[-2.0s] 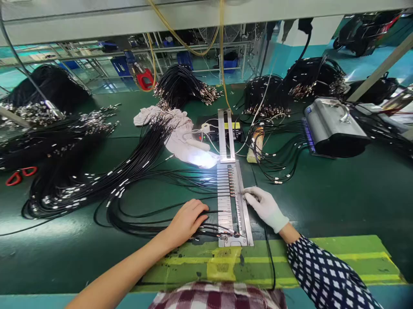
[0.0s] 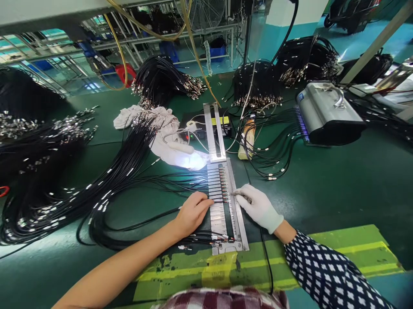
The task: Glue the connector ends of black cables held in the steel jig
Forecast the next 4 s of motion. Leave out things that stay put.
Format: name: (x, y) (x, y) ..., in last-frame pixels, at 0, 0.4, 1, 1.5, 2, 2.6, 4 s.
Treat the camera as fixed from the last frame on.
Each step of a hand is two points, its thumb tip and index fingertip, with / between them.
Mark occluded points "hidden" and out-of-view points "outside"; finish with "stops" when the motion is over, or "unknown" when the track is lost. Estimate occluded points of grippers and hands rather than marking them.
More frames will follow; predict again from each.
black cable with metal connector: hidden hidden (170, 237) (174, 231) (170, 234) (172, 213) hidden
left hand: (207, 204)/(214, 202) (202, 209)/(213, 203) (206, 226)/(205, 231) (218, 217)/(217, 219) (213, 222)/(216, 217) (212, 207)/(212, 210) (212, 231)/(211, 232)

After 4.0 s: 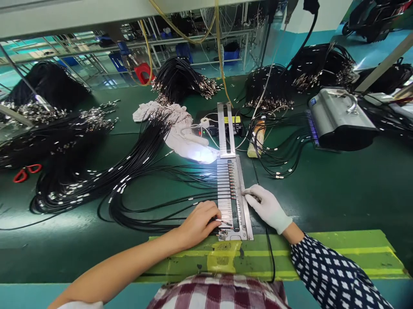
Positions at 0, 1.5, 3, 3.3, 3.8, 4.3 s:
black cable with metal connector: (181, 221) (180, 203) hidden hidden hidden hidden
black cable with metal connector: hidden hidden (183, 224) (182, 224) (173, 222) (179, 214)
left hand: (219, 219)/(219, 221) (211, 202)/(222, 202) (195, 222)/(197, 221) (193, 221)/(192, 223) (171, 224)/(176, 218) (211, 211)/(216, 209)

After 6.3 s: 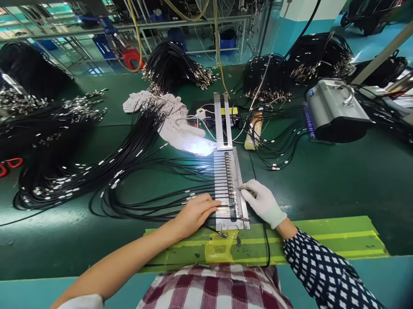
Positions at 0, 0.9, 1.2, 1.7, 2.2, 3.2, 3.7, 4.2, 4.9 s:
black cable with metal connector: (174, 214) (178, 207) (178, 206) (175, 208) hidden hidden hidden hidden hidden
black cable with metal connector: (206, 227) (206, 227) (206, 227) (206, 227) (206, 227) (206, 227) (206, 227) (206, 227) (184, 218)
left hand: (214, 208)/(220, 205) (219, 201)/(224, 201) (216, 203)/(222, 202) (208, 206)/(221, 202) (205, 208)/(217, 202) (210, 209)/(215, 210) (212, 206)/(220, 206) (205, 214)/(218, 206) (209, 218)/(217, 213)

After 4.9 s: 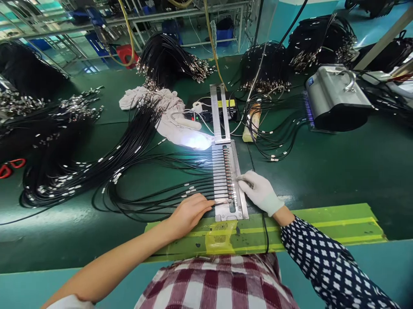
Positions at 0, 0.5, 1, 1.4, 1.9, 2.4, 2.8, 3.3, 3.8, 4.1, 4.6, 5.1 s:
black cable with metal connector: hidden hidden hidden hidden hidden (168, 215) (166, 202) (184, 207) (173, 208) (179, 210) (183, 209) (186, 206)
left hand: (208, 209)/(216, 204) (213, 203)/(223, 202) (215, 205)/(223, 202) (215, 204)/(222, 203) (209, 210)/(220, 201) (178, 217)/(181, 218) (171, 200)/(174, 201) (219, 207)/(222, 203) (185, 211)/(189, 205) (207, 208)/(212, 207) (209, 209)/(220, 208) (210, 208)/(222, 208)
right hand: (241, 182)/(237, 181) (241, 182)/(237, 182) (241, 182)/(237, 181) (241, 182)/(236, 182) (241, 182)/(237, 181) (241, 182)/(237, 182) (241, 182)/(237, 182) (230, 207)/(231, 198) (227, 207)/(229, 210) (241, 184)/(237, 181) (243, 176)/(240, 179) (243, 177)/(239, 178)

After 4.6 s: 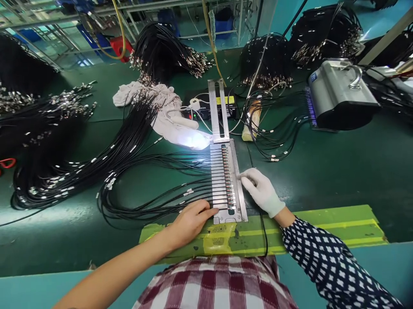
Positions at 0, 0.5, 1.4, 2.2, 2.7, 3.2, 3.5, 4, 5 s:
taped cardboard syringe sleeve: (252, 121) (252, 121) (252, 121) (261, 114) (217, 175) (192, 125) (292, 207) (273, 163) (285, 118)
glue syringe with green cap and hose: hidden hidden hidden hidden (309, 53) hidden (370, 188) (356, 168) (344, 150)
small bunch of black cables: (279, 134) (279, 134) (279, 134) (318, 127) (326, 123) (271, 127) stops
left hand: (207, 211)/(219, 210) (208, 210)/(221, 210) (212, 217)/(223, 210) (269, 133)/(258, 121) (199, 205)/(197, 159) (188, 177)/(165, 138) (238, 226)/(268, 211) (264, 179)/(264, 154) (298, 101)/(297, 101)
right hand: (243, 178)/(239, 180) (242, 178)/(238, 179) (247, 151)/(259, 130) (338, 130)/(327, 130) (343, 126)/(329, 125) outside (392, 174)/(323, 158) unknown

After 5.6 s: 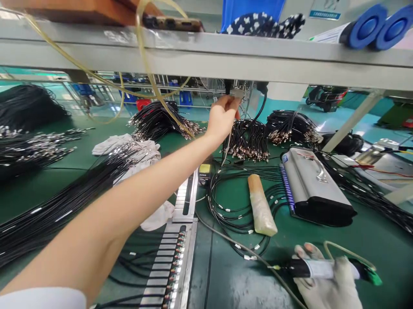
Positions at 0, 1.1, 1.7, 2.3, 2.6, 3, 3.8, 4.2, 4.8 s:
glue syringe with green cap and hose: (323, 270) hidden (321, 268) (278, 304) (224, 232) (220, 247) (207, 265) stops
left hand: (238, 101)/(241, 107) (245, 90)/(249, 99) unknown

